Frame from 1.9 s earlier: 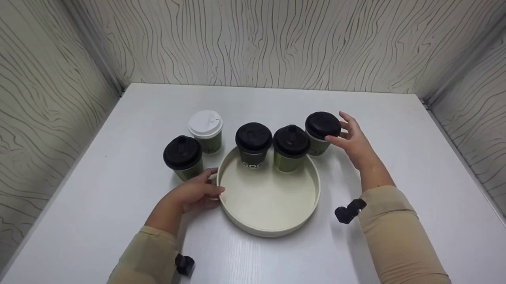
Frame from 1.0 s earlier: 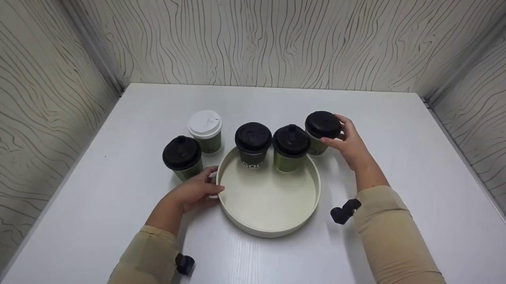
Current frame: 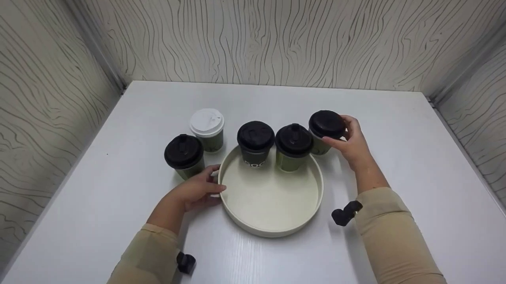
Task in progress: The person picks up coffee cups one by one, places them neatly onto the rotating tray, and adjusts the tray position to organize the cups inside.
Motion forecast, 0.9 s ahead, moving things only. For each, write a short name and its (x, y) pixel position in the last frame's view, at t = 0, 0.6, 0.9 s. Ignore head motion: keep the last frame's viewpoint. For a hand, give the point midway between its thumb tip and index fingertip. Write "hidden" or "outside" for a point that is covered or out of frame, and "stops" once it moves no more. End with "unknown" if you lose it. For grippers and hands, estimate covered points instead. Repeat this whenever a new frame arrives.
green cup with flat black lid: (323, 132) (336, 131) (342, 130)
right hand: (336, 134) (349, 132) (356, 132)

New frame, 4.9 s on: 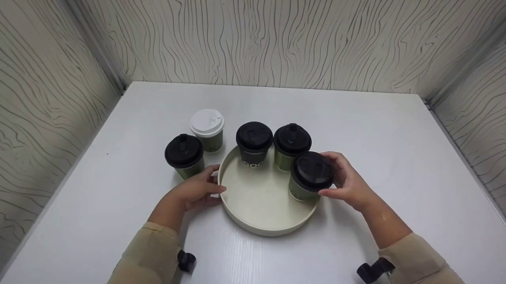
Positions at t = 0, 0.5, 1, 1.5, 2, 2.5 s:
right hand: (325, 181) (325, 181) (323, 181) (325, 181) (334, 175) (345, 164)

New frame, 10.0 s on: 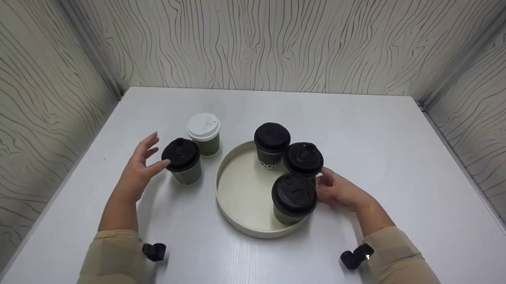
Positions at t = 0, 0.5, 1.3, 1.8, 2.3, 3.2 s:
green cup with black stopper lid: (183, 162) (183, 162) (185, 161) (186, 162) (185, 162) (192, 157)
left hand: (170, 153) (179, 161) (185, 166) (187, 166) (186, 166) (193, 160)

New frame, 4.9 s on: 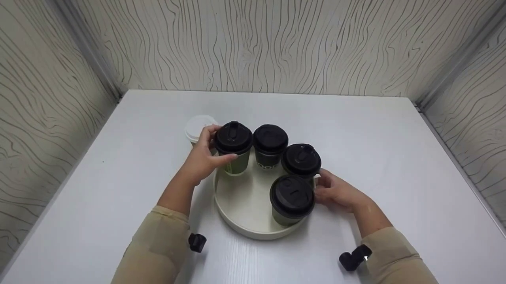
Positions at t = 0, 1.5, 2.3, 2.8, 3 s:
left hand: (236, 148) (237, 161) (234, 158) (226, 154) (221, 152)

